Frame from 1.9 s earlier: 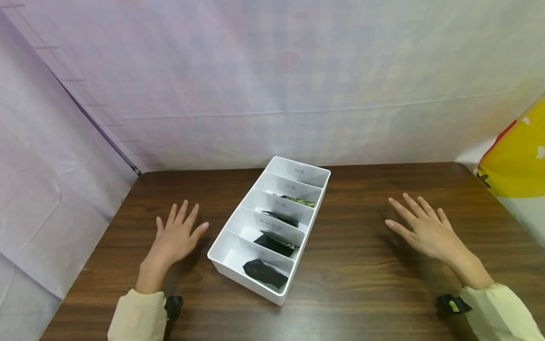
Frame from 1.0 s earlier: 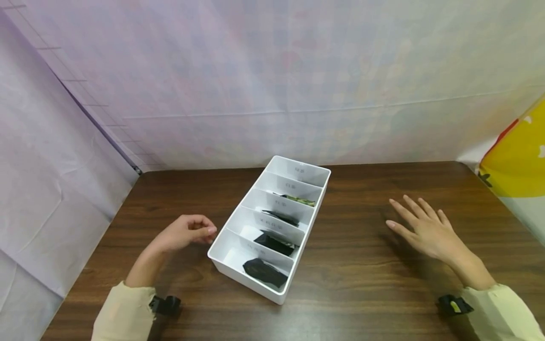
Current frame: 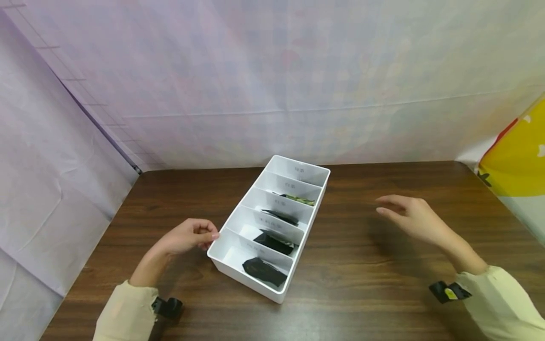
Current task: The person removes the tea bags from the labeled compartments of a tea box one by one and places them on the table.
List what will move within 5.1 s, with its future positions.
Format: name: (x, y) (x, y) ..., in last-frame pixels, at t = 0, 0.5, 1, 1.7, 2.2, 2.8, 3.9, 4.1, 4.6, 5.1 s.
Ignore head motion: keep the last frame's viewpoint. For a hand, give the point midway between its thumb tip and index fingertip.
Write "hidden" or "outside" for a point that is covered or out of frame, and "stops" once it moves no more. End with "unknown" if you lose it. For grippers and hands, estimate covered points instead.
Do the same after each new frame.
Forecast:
right hand: (381, 204) (337, 206) (293, 238) (277, 283) (278, 282) (279, 287) (271, 278) (271, 281) (275, 281) (275, 284)

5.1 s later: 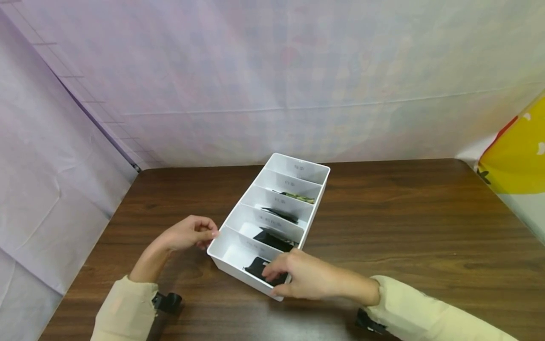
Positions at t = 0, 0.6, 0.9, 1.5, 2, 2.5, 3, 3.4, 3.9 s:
dark tea packet with green label: (259, 270) (259, 270) (260, 269) (261, 271) (258, 269) (259, 271) (258, 271) (261, 270) (279, 226)
right hand: (275, 282) (279, 283) (277, 281) (276, 272) (277, 284) (281, 280) (280, 284) (283, 264) (306, 206)

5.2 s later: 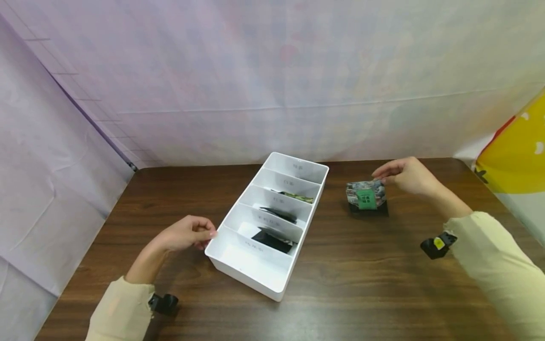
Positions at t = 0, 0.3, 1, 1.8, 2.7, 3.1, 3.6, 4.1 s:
dark tea packet with green label: (367, 198) (368, 205) (363, 210) (358, 201) (346, 183) stops
right hand: (383, 177) (384, 183) (378, 200) (368, 199) (356, 181) (354, 178) (355, 178) (359, 169)

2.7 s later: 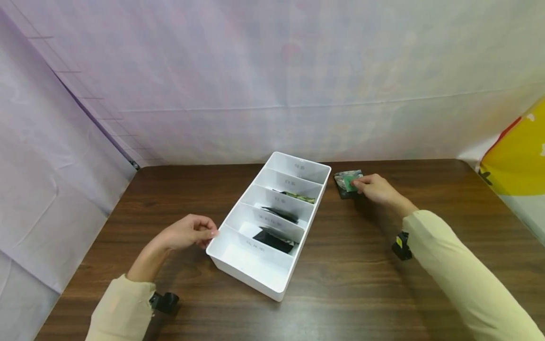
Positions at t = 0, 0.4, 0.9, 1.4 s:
right hand: (359, 181) (356, 179) (357, 178) (361, 169)

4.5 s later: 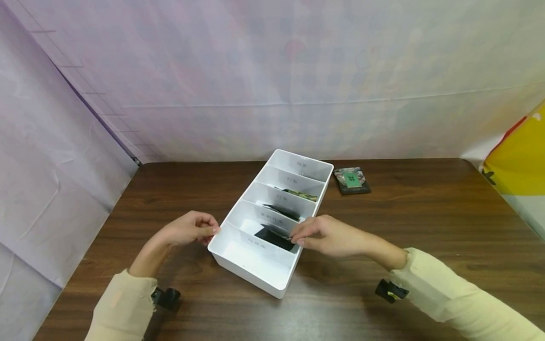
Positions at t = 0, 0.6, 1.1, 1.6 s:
right hand: (302, 240) (303, 235) (305, 227) unknown

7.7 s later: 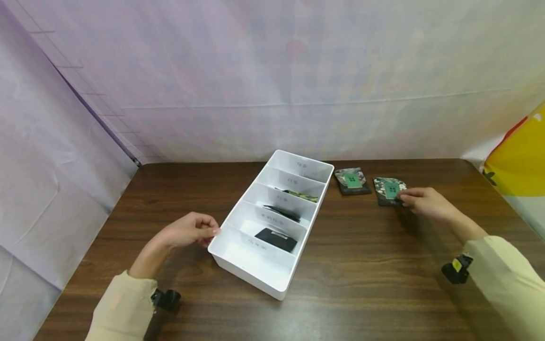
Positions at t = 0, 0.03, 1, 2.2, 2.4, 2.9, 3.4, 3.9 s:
dark tea packet with green label: (390, 191) (390, 191) (387, 180) (387, 181) (387, 182) (387, 182) (387, 182) hidden
right hand: (404, 194) (404, 193) (400, 181) (402, 177) (402, 174) (390, 167) (373, 168) unknown

